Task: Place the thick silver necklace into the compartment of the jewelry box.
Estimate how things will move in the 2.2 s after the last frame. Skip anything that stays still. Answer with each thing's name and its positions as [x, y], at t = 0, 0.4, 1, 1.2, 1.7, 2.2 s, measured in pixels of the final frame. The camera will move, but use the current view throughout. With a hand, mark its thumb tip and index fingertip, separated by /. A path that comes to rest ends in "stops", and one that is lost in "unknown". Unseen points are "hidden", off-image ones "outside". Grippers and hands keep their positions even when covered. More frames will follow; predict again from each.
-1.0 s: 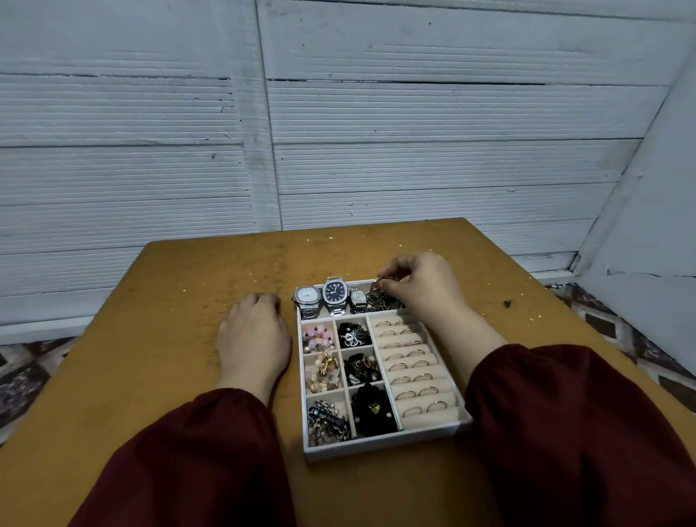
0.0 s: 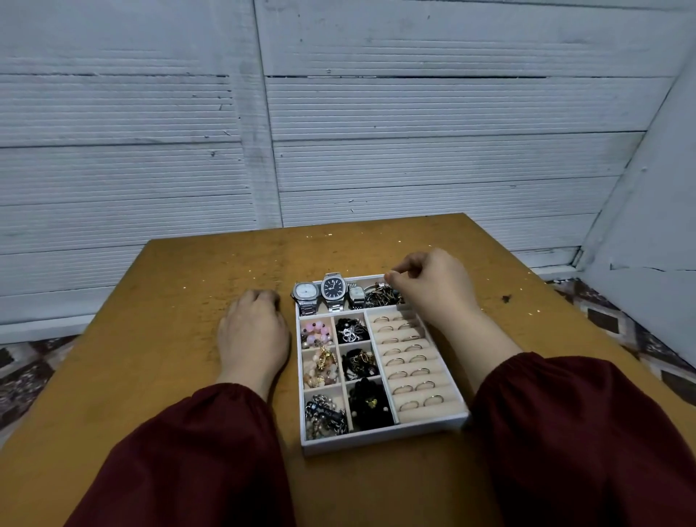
white jewelry box with compartments: [371, 360] [371, 360] [371, 355] [371, 355] [355, 318] [346, 280]
left hand: [270, 309]/[273, 295] [272, 302]/[273, 291] [297, 309]/[299, 308] [304, 312]/[301, 303] [295, 276]/[287, 273] [293, 239]/[292, 244]
right hand: [386, 272]/[391, 276] [405, 296]/[412, 272] [428, 300]/[422, 289] [443, 291]/[418, 294] [415, 266]/[396, 276] [398, 235]/[381, 248]

